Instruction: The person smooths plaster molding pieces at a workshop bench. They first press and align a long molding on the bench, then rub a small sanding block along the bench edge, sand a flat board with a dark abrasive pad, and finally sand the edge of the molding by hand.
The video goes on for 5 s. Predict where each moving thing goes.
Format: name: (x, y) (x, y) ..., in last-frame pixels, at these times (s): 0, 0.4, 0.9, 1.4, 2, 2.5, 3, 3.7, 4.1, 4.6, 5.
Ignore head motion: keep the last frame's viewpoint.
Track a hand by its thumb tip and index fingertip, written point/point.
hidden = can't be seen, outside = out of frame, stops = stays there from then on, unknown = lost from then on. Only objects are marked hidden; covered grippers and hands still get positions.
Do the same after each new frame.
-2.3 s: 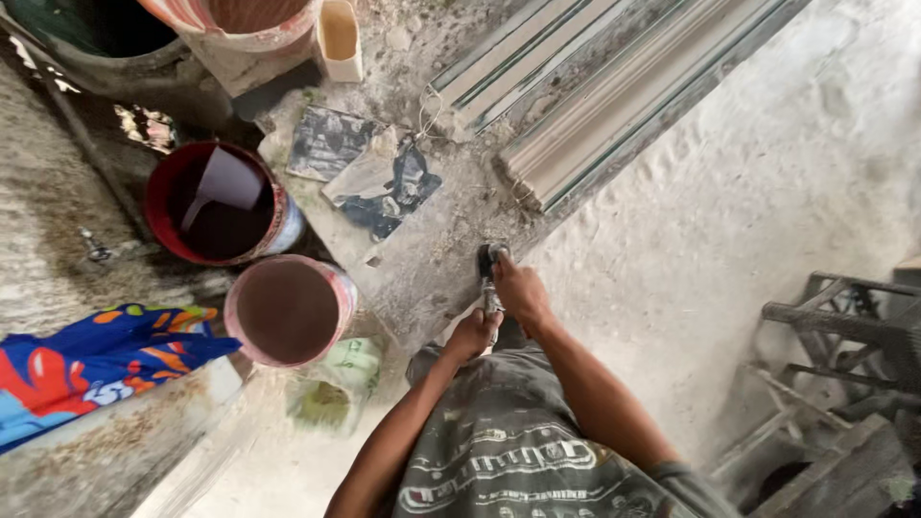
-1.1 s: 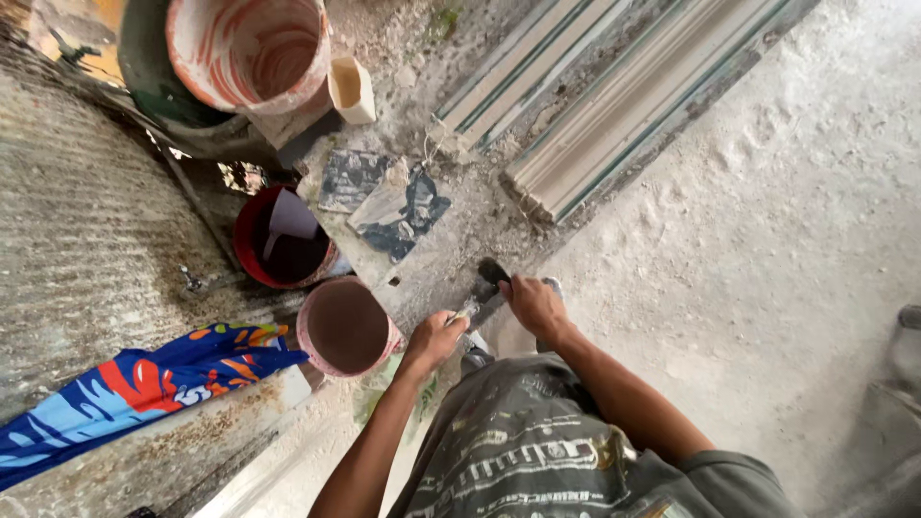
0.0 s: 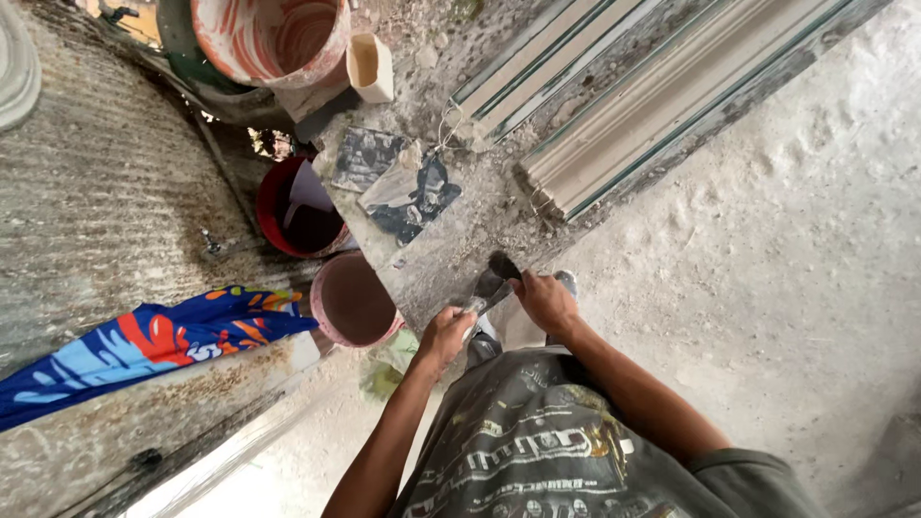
putty knife with red-tipped wooden handle: (512, 275) (501, 296) (504, 266) (511, 271) (475, 288) (483, 277) (497, 282) (499, 288) (500, 278) (513, 278) (491, 287)
putty knife with plaster-crusted yellow handle: (478, 301) (477, 308) (470, 300) (469, 291) (462, 293) (445, 260) (466, 278) (472, 300) (468, 297) (473, 288) (470, 295)
left hand: (472, 316)/(471, 319) (475, 314)/(475, 327) (465, 319)/(455, 303) (468, 323)/(445, 309) (468, 314)/(446, 304) (457, 274)/(456, 278) (480, 285)/(481, 296) (481, 312)/(478, 312) (473, 306)/(466, 323) (479, 305)/(470, 315) (481, 307)/(472, 302)
right hand: (506, 288)/(516, 295) (507, 298)/(515, 298) (500, 277)/(502, 270) (522, 285)/(525, 273) (495, 298)/(490, 283) (478, 305)/(490, 271) (492, 296)/(502, 286) (496, 299)/(503, 294) (500, 287)/(508, 286) (504, 287)/(515, 284) (499, 281)/(513, 275)

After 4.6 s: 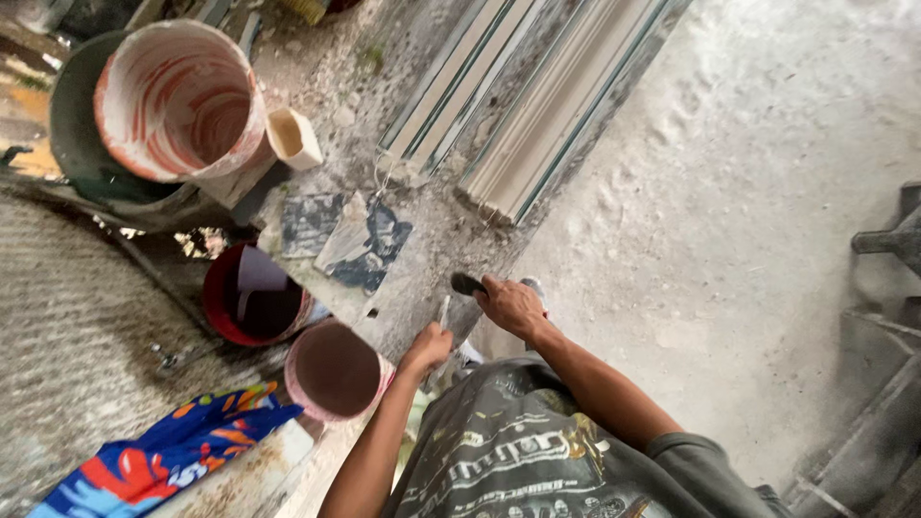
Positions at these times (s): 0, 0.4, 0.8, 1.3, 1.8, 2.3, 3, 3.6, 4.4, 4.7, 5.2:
putty knife with red-tipped wooden handle: (476, 288) (459, 303) (466, 289) (457, 292) (472, 280) (459, 308) (466, 292) (466, 304) (470, 290) (477, 287) (475, 301)
left hand: (453, 326)/(448, 339) (456, 327)/(447, 327) (452, 315)/(443, 327) (456, 329)/(446, 324) (445, 328)/(436, 324) (453, 332)/(444, 337) (461, 352)/(446, 335) (451, 334)/(448, 329) (449, 334)/(442, 329) (452, 337)/(442, 332) (454, 339)/(438, 330)

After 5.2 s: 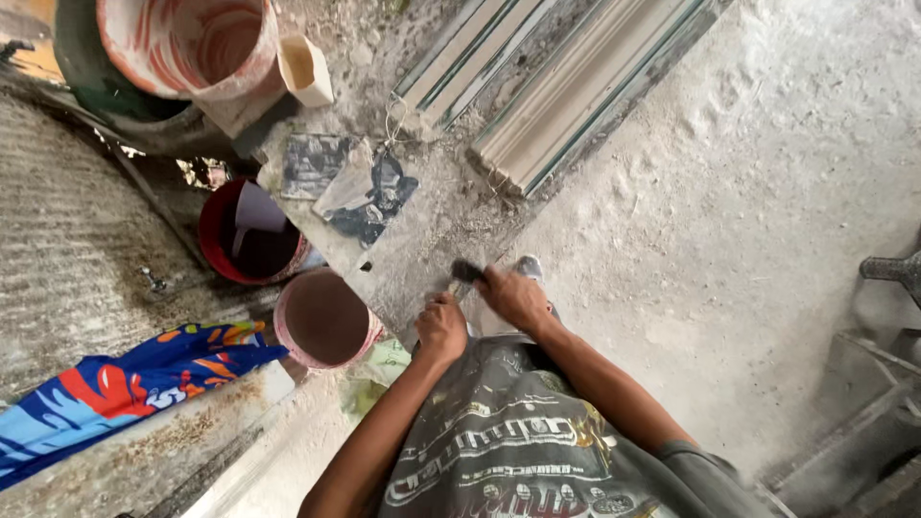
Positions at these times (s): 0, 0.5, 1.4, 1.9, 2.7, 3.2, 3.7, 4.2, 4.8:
putty knife with red-tipped wooden handle: (476, 275) (472, 262) (473, 263) (483, 260) (492, 192) (491, 49) outside outside outside
putty knife with plaster-crusted yellow handle: (453, 288) (453, 285) (457, 283) (450, 289) (454, 260) (434, 119) (432, 140) (441, 139) (503, 208)
left hand: (449, 310)/(434, 299) (455, 309)/(445, 299) (463, 303)/(456, 312) (461, 299)/(456, 309) (457, 265)/(457, 274) (405, 121)/(410, 122) (393, 130)/(403, 135) (408, 126)/(423, 139) (398, 203)/(339, 236)
right hand: (479, 279)/(491, 274) (478, 273)/(491, 269) (476, 272)/(491, 268) (480, 268)/(494, 264) (491, 217)/(499, 229) (487, 95)/(492, 110) outside (427, 88)/(409, 51) (516, 234)/(510, 185)

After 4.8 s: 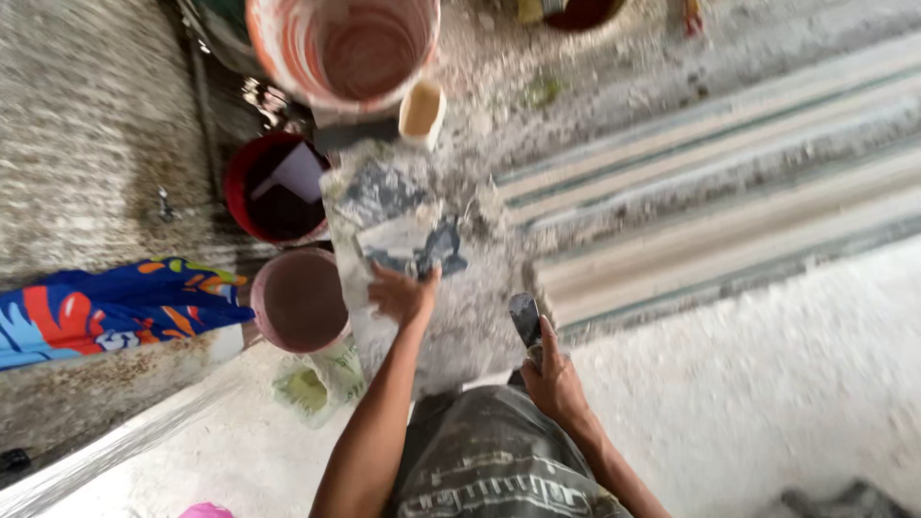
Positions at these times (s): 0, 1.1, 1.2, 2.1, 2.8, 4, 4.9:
putty knife with plaster-crusted yellow handle: (531, 334) (487, 337) (480, 320) (469, 313) (493, 382) (495, 364) (506, 388)
dark plaster-smeared scraper plate: (412, 245) (462, 347) (457, 349) (459, 338) (466, 343) (465, 347) (468, 352)
left hand: (438, 265)/(367, 264) (475, 360)/(480, 384) (470, 356)/(480, 375) (480, 351)/(490, 368) (479, 359)/(495, 371) (478, 354)/(492, 370) (473, 363)/(487, 386)
right hand: (530, 366)/(549, 318) (481, 372)/(482, 327) (482, 354)/(479, 314) (467, 342)/(464, 293) (493, 417)/(494, 373) (493, 372)/(490, 318) (504, 407)/(509, 357)

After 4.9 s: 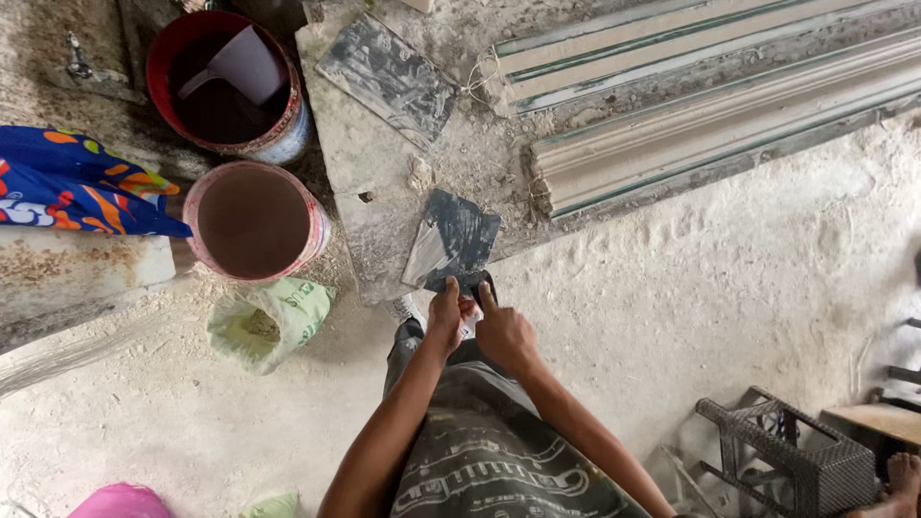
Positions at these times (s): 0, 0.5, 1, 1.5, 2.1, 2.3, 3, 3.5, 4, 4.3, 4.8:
putty knife with plaster-crusted yellow handle: (485, 288) (503, 257) (484, 260) (451, 276) (445, 244) (463, 264) (467, 247) (444, 226) (453, 266) (442, 253) (437, 246)
dark plaster-smeared scraper plate: (452, 245) (453, 252) (427, 261) (421, 255) (431, 250) (436, 249) (436, 249) (433, 244) (438, 243) stops
left hand: (451, 267)/(465, 289) (448, 277)/(457, 284) (424, 273)/(441, 293) (416, 234)/(398, 238) (415, 260)/(389, 299) (421, 255)/(395, 292) stops
right hand: (484, 305)/(487, 258) (491, 291)/(509, 249) (480, 293)/(482, 247) (456, 313)/(447, 269) (451, 270)/(451, 242) (452, 272)/(454, 244) (460, 252)/(466, 228) (445, 250)/(448, 216) (442, 265)/(444, 235) (436, 259)/(435, 232) (435, 266)/(436, 238)

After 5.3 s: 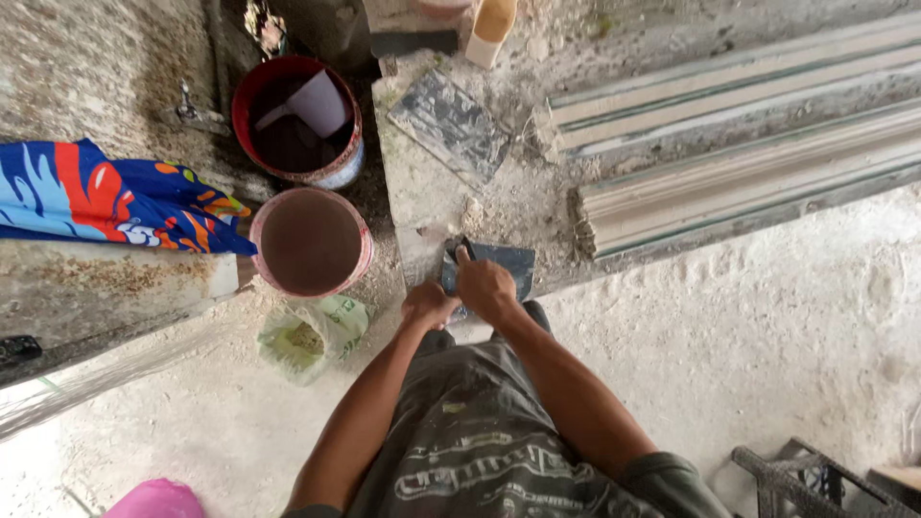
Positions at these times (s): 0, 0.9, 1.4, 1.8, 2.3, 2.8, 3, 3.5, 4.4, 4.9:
putty knife with plaster-crusted yellow handle: (462, 252) (458, 281) (465, 264) (470, 307) (514, 281) (508, 313) (534, 308) (541, 302) (541, 300) (506, 316)
dark plaster-smeared scraper plate: (489, 273) (488, 274) (471, 291) (465, 291) (501, 270) (446, 299) (454, 286) (447, 284) (456, 232) (477, 272)
left hand: (471, 289)/(448, 317) (455, 293)/(439, 302) (452, 323)/(458, 296) (493, 276)/(488, 276) (443, 301)/(430, 274) (415, 295)/(416, 303) (416, 278)/(409, 279) (447, 328)/(424, 303) (447, 260)/(445, 267) (488, 296)/(497, 307)
right hand: (471, 290)/(470, 263) (453, 292)/(455, 257) (453, 312)/(474, 263) (479, 334)/(489, 319) (521, 313)/(530, 300) (503, 336)/(520, 320) (527, 327)/(554, 301) (530, 322)/(553, 303) (530, 316)/(550, 296) (497, 325)/(506, 303)

